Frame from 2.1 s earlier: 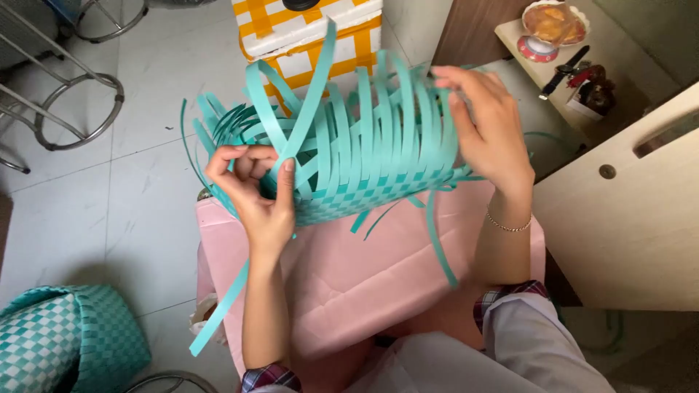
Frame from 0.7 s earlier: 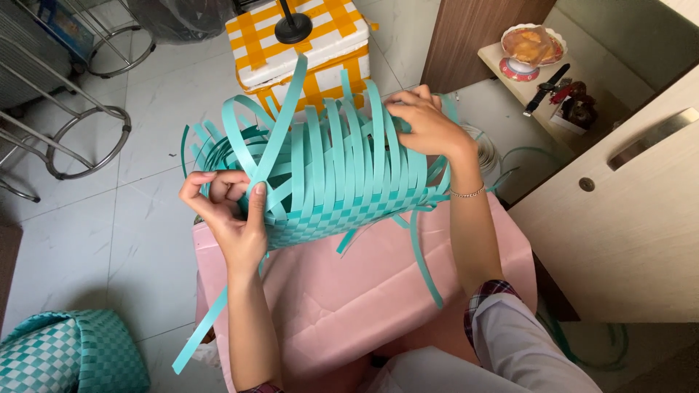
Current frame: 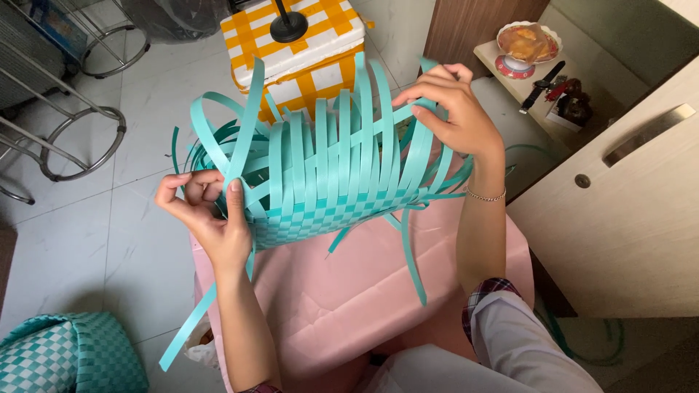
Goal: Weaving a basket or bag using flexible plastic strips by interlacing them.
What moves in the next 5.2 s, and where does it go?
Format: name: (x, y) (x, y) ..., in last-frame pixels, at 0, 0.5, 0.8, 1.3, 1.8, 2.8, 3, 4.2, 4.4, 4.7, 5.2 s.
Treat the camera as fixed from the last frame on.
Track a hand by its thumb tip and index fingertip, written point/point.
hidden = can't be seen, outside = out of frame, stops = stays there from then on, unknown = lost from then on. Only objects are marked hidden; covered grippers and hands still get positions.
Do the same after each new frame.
partly woven teal plastic-strip basket: (322, 180) (322, 181) (317, 182) (310, 178) (305, 179) (300, 184) (299, 186) (298, 194) (290, 187) (295, 184) (301, 181)
left hand: (232, 182)/(191, 182) (232, 182)/(196, 183) (227, 182)/(189, 185) (202, 182)/(159, 183) (211, 188)/(170, 182) (198, 186)/(190, 183) (194, 186)/(173, 183) (333, 186)/(342, 161) (301, 198)/(297, 168) (248, 193)/(249, 181) (293, 186)/(256, 162)
right hand: (412, 103)/(397, 108) (416, 88)/(392, 100) (400, 83)/(385, 89) (395, 104)/(396, 112) (336, 95)/(350, 91) (408, 94)/(395, 64) (399, 91)/(394, 68) (399, 124)/(405, 96) (404, 107)/(405, 85) (419, 87)/(416, 64) (428, 85)/(425, 65)

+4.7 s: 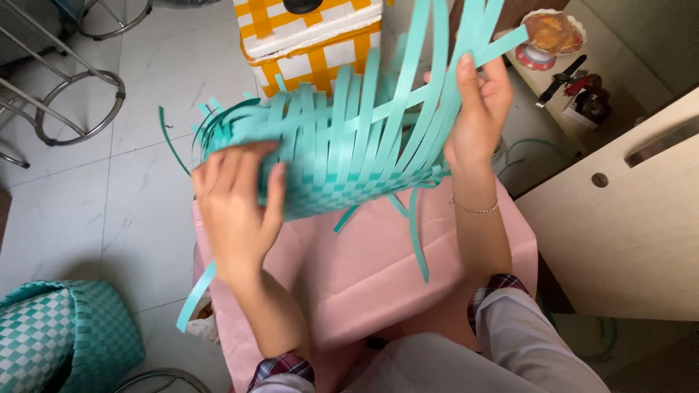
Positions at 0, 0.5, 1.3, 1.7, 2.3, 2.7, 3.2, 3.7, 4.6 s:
left hand: (278, 162)/(278, 150) (318, 159)/(283, 131) (318, 151)/(290, 137) (315, 151)/(286, 137) (314, 152)/(286, 137) (359, 159)/(355, 135) (424, 177)/(431, 140) (418, 171)/(417, 173) (429, 184)/(424, 181)
right hand: (468, 59)/(464, 34) (476, 59)/(472, 36) (394, 191)/(427, 129) (394, 189)/(419, 144) (435, 158)/(453, 119) (429, 166)/(452, 130) (437, 175)/(441, 162) (446, 200)/(454, 200) (446, 178)/(459, 171)

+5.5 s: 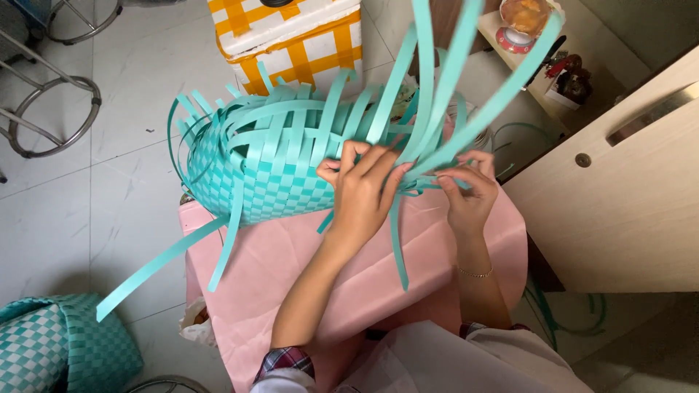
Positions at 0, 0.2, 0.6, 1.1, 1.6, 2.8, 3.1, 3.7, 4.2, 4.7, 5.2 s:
left hand: (403, 164)/(399, 162) (397, 159)/(392, 154) (314, 190)/(286, 160) (305, 168)/(284, 144) (302, 161)/(282, 145) (297, 159)/(274, 143) (298, 159)/(272, 144) (293, 157)/(267, 141) (284, 151)/(260, 139) (289, 155)/(263, 144) (284, 157)/(259, 142)
right hand: (438, 172)/(436, 174) (434, 174)/(434, 175) (434, 170)/(427, 168) (428, 183)/(438, 169) (430, 186)/(434, 168) (435, 170)/(455, 164) (438, 170)/(480, 134) (451, 180)/(502, 155) (439, 201)/(513, 190) (428, 171)/(470, 141) (420, 184)/(444, 160)

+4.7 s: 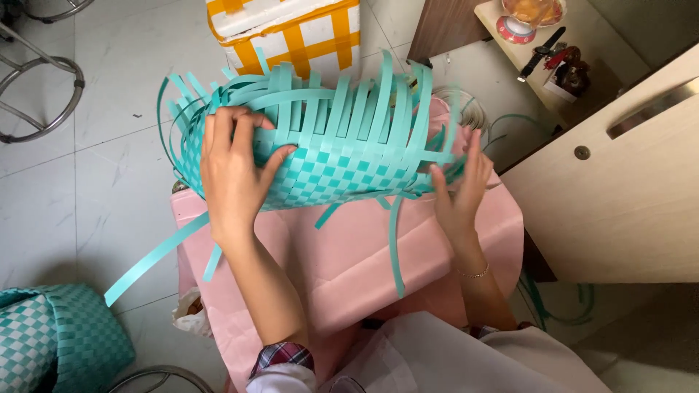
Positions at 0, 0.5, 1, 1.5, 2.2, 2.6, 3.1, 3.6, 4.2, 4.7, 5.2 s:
partly woven teal plastic-strip basket: (311, 144) (308, 144) (303, 149) (305, 152) (303, 158) (299, 155) (299, 157) (304, 156) (307, 157) stops
left hand: (292, 146)/(266, 133) (287, 147)/(262, 131) (293, 157)/(270, 135) (295, 156)/(282, 126) (224, 147)/(236, 121) (269, 160)/(266, 158) (281, 187)/(281, 174) (288, 159)/(283, 153) (291, 155)/(287, 151) (294, 152)/(289, 136) (322, 156)/(305, 169)
right hand: (435, 164)/(480, 133) (425, 177)/(452, 153) (424, 185)/(446, 168) (431, 189)/(432, 164) (413, 196)/(418, 179) (413, 182)/(419, 167) (438, 143)/(428, 141) (407, 193)/(428, 174) (393, 195)/(433, 172) (393, 188)/(414, 195) (394, 186)/(421, 181)

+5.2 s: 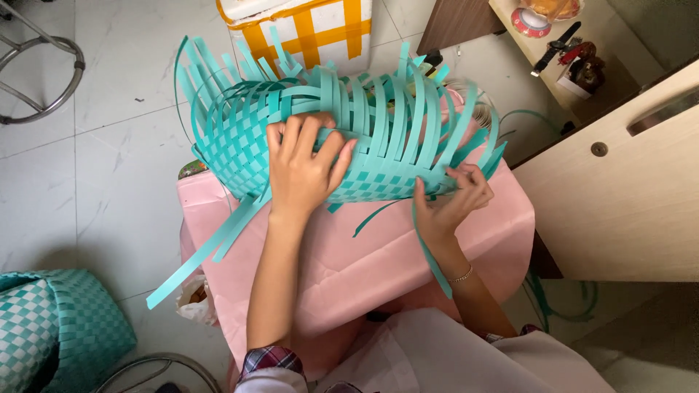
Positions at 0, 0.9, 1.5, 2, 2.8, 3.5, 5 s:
left hand: (355, 139)/(335, 153) (307, 131)/(310, 111) (343, 158)/(332, 152) (340, 157)/(323, 152) (306, 148)/(296, 131) (288, 144)/(274, 105) (313, 144)/(314, 140)
right hand: (418, 175)/(446, 170) (395, 194)/(412, 183) (401, 186)/(417, 180) (341, 170)/(349, 143) (311, 142)/(322, 125) (327, 133)/(334, 133) (336, 134)/(343, 136)

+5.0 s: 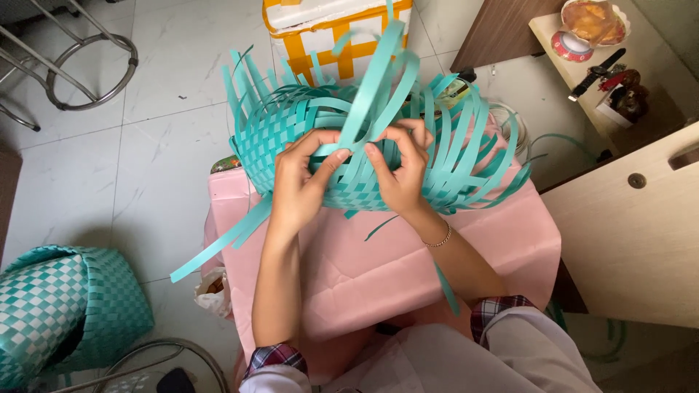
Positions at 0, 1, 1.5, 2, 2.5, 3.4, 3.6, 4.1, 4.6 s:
left hand: (347, 149)/(349, 145) (360, 147)/(349, 150) (356, 145)/(346, 143) (358, 144)/(346, 141) (350, 141)/(336, 133) (367, 168)/(345, 112) (354, 164)/(334, 110) (346, 153)/(322, 105) (336, 147)/(308, 106)
right hand: (369, 141)/(376, 144) (376, 140)/(371, 138) (368, 143)/(362, 132) (365, 146)/(362, 135) (369, 154)/(370, 151) (397, 163)/(368, 157) (381, 172)/(377, 173) (367, 143)/(373, 147) (361, 154)/(378, 155)

